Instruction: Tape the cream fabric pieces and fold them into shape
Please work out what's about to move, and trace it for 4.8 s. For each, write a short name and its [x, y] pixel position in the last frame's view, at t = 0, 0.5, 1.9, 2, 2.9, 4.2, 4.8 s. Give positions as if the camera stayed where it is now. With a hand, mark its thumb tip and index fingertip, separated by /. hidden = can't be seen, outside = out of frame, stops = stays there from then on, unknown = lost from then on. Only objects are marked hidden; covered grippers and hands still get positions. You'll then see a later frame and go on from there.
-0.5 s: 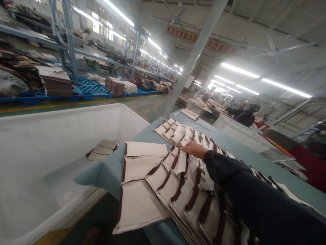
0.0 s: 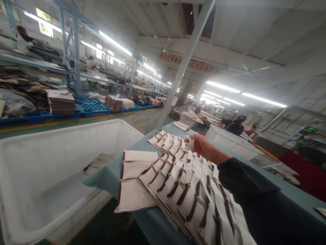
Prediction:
white tape strip: [189, 145] outside outside outside hidden hidden hidden
right hand: [188, 137]/[189, 141] outside unknown

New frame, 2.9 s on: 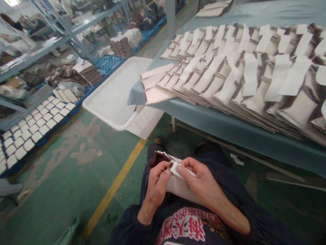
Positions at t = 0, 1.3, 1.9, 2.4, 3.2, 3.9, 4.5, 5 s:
cream fabric pouch with brown lining: [178, 185] [179, 187] [178, 185] [179, 186] [187, 184] [182, 181] [181, 184] [178, 185]
white tape strip: [177, 169] [177, 171] [176, 170] [178, 176] [199, 188] [191, 181] [195, 198] [194, 198]
left hand: [170, 170]/[174, 175] [174, 172]/[175, 174] [174, 170]/[174, 175] [172, 169]/[173, 176] [181, 173]/[183, 181] [178, 153]/[175, 163] [179, 164]/[179, 170] [175, 165]/[179, 167]
right hand: [177, 167]/[181, 174] [176, 169]/[182, 176] [176, 168]/[181, 175] [176, 170]/[181, 175] [181, 167]/[188, 174] [195, 145]/[190, 154] [176, 172]/[195, 166] [181, 168]/[191, 171]

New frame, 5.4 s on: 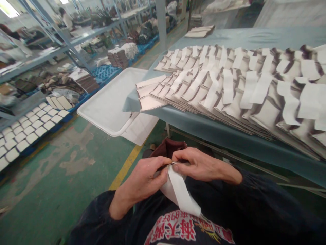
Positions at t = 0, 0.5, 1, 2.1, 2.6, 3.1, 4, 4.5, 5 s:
cream fabric pouch with brown lining: [170, 184] [169, 187] [168, 188] [170, 178] [175, 179] [177, 181] [171, 192] [177, 189] [170, 179]
white tape strip: [182, 195] [179, 200] [182, 199] [177, 201] [183, 200] [184, 202] [182, 212] [181, 213] [159, 206]
left hand: [165, 168]/[173, 168] [166, 171]/[174, 167] [164, 172]/[170, 168] [177, 162]/[164, 171] [178, 165]/[168, 175] [177, 164]/[164, 174] [171, 177]/[167, 187] [172, 178]/[161, 189] [154, 160]/[138, 172]
right hand: [174, 168]/[179, 171] [175, 170]/[179, 170] [177, 170]/[177, 171] [180, 167]/[180, 170] [183, 171]/[183, 174] [183, 166]/[187, 176] [179, 175]/[181, 180] [175, 173]/[177, 180] [181, 162]/[183, 163]

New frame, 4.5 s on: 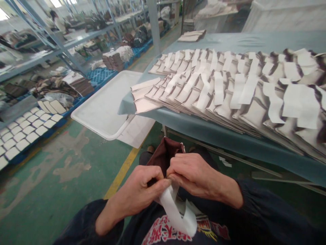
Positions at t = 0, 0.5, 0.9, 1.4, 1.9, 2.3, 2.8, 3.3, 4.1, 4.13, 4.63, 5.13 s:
cream fabric pouch with brown lining: [172, 191] [165, 181] [178, 183] [180, 189] [177, 188] [171, 187] [171, 187] [171, 191] [167, 191] [166, 191] [165, 189] [162, 186]
white tape strip: [176, 214] [154, 208] [153, 186] [153, 194] [153, 195] [151, 200] [150, 201] [147, 207] [147, 206] [147, 206] [145, 203] [143, 206]
left hand: [167, 179]/[156, 191] [148, 163]/[133, 175] [162, 157]/[162, 154] [166, 154]/[168, 158] [167, 157]/[166, 163] [165, 155]/[159, 164] [164, 157]/[158, 166] [172, 164]/[162, 171] [165, 165]/[160, 171] [164, 165]/[159, 171] [162, 160]/[160, 165] [163, 155]/[159, 165]
right hand: [169, 175]/[172, 182] [176, 164]/[178, 165] [180, 153]/[191, 159] [177, 151]/[185, 157] [179, 153]/[184, 158] [174, 156]/[175, 156] [172, 155]/[174, 156] [168, 161]/[175, 160] [173, 157]/[171, 161] [172, 157]/[171, 161] [170, 155]/[168, 156] [161, 159]/[170, 158]

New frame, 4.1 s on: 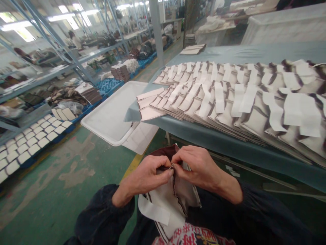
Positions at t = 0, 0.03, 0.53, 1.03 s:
cream fabric pouch with brown lining: [171, 196] [171, 196] [169, 195] [167, 191]
left hand: [169, 171]/[165, 176] [169, 171]/[164, 176] [167, 166]/[164, 170] [168, 161]/[164, 170]
right hand: [176, 163]/[175, 167] [176, 163]/[175, 167] [174, 161]/[172, 161] [166, 164]/[174, 164]

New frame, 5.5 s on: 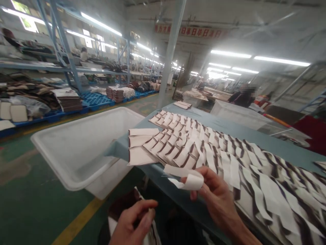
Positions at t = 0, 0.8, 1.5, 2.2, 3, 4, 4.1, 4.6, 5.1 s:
cream fabric pouch with brown lining: [135, 221] outside outside outside outside outside outside outside outside
white tape strip: [188, 180] outside outside outside outside outside outside outside outside
left hand: [153, 209]/[156, 207] [184, 243]/outside outside/[180, 239] outside outside outside outside outside outside
right hand: [192, 179]/[191, 181] outside outside outside outside outside outside outside outside

